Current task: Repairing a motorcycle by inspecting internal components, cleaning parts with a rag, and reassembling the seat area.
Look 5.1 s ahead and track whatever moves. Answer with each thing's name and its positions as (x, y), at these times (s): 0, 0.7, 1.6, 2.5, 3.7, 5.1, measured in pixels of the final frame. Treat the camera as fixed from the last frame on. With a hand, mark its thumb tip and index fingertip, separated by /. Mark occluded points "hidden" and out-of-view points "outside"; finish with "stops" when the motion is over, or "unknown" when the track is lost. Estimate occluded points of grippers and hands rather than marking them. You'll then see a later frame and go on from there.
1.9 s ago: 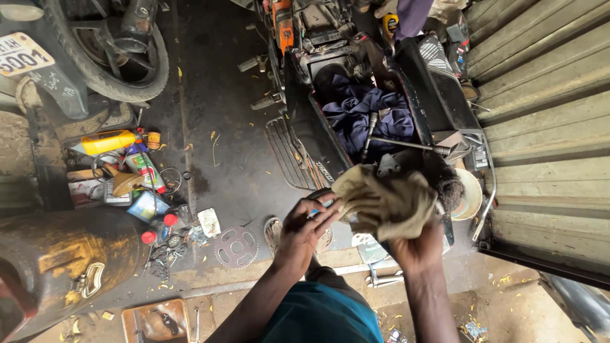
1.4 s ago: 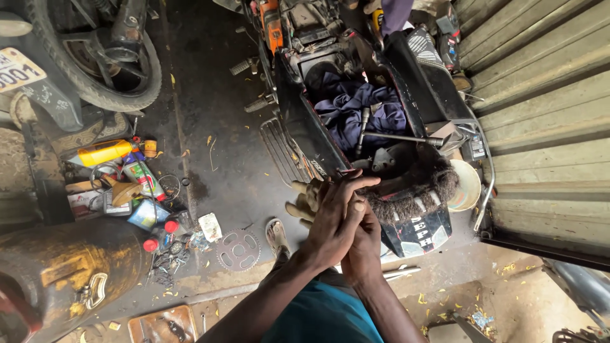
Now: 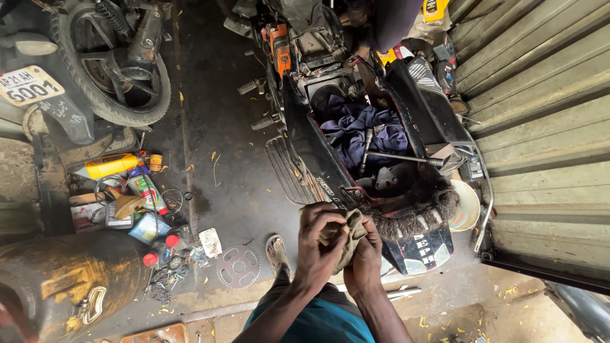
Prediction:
olive-khaki rag: (345, 236) (354, 234) (338, 240) (363, 256) (374, 287) (347, 280)
left hand: (349, 230)/(345, 221) (349, 223)/(344, 215) (332, 228)/(330, 217) (362, 255)/(360, 247) (376, 269)/(380, 260) (296, 271)/(298, 274)
right hand: (353, 226)/(354, 223) (357, 228)/(354, 215) (333, 239)/(340, 224) (365, 258)/(360, 242) (379, 271)/(374, 254) (369, 284)/(367, 264)

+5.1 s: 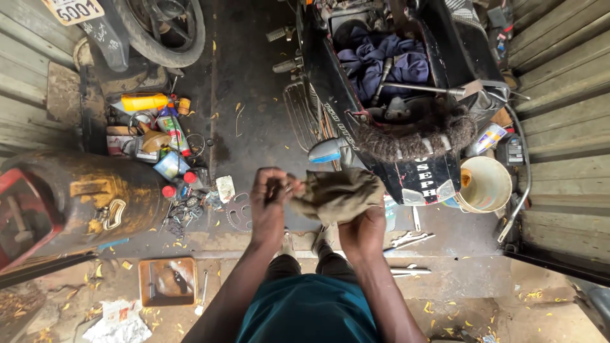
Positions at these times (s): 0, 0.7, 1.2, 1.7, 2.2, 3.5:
olive-khaki rag: (338, 194) (288, 241) (281, 256) (219, 258) (232, 266) (246, 273)
left hand: (286, 179)/(289, 181) (284, 209)/(294, 202) (281, 249)/(290, 237) (211, 270)/(241, 225) (219, 259)/(249, 223) (232, 263)/(255, 253)
right hand: (360, 199)/(361, 180) (297, 248)/(292, 230) (278, 253)/(271, 232) (217, 292)/(217, 268) (301, 219)/(280, 217) (279, 263)/(279, 238)

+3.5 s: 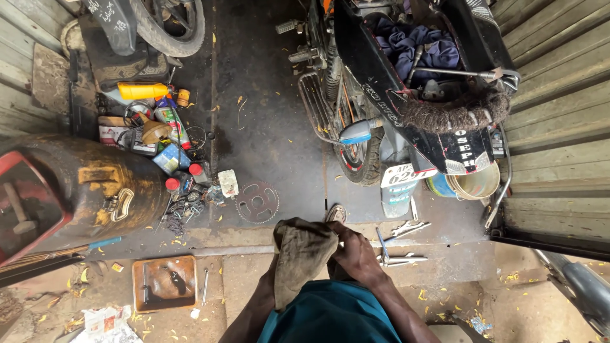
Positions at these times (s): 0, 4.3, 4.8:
olive-khaki rag: (301, 255) hidden (464, 61)
left hand: (287, 246)/(307, 237) (263, 253)/(263, 248) (241, 286)/(243, 281)

